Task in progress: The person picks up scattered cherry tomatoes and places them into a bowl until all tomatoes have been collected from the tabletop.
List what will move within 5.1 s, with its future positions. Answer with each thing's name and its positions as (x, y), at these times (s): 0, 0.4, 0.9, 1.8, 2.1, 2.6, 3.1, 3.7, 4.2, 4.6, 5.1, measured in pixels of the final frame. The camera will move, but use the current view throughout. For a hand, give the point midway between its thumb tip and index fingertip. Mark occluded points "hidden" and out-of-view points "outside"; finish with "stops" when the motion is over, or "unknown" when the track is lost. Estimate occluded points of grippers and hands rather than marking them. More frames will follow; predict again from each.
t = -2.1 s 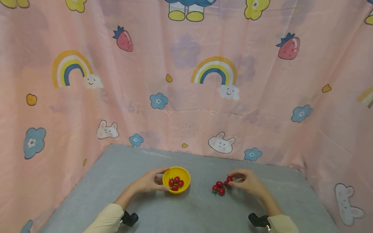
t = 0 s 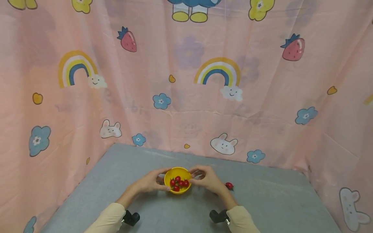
red cherry tomato: (229, 186) (229, 186) (229, 186) (229, 186) (230, 184) (232, 183) (232, 183) (224, 177) (213, 176) (206, 176) (196, 174)
right hand: (195, 175) (207, 176) (231, 178) (232, 184) (233, 183) (236, 182) (237, 182) (228, 177) (218, 176) (210, 175) (200, 174)

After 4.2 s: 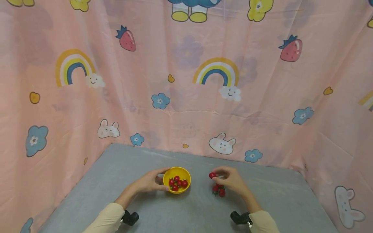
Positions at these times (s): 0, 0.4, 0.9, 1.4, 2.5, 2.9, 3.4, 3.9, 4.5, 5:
red cherry tomato: (212, 175) (204, 175) (195, 174) (186, 173) (180, 188) stops
right hand: (217, 175) (209, 174) (199, 173) (191, 173) (218, 175) (228, 184) (226, 189) (225, 191) (227, 190) (229, 187)

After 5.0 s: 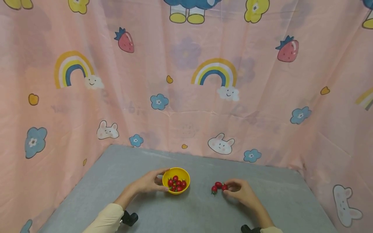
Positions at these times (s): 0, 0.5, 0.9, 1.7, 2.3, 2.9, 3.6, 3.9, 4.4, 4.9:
red cherry tomato: (224, 187) (220, 182) (214, 179) (201, 175) (191, 174) (179, 183) stops
right hand: (228, 187) (224, 182) (219, 178) (206, 175) (196, 174) (191, 175) (219, 176) (224, 179) stops

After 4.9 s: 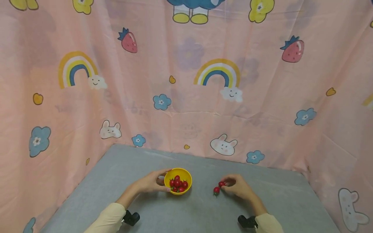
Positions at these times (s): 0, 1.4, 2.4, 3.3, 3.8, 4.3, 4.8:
red cherry tomato: (221, 184) (214, 178) (196, 175) (182, 178) stops
right hand: (226, 184) (219, 178) (201, 175) (199, 174) (221, 183) (219, 189) (219, 187)

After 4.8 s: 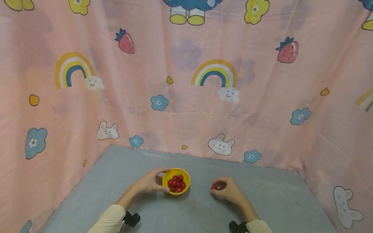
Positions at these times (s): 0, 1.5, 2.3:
red cherry tomato: (214, 188) (202, 174) (187, 174)
right hand: (217, 187) (206, 173) (191, 173)

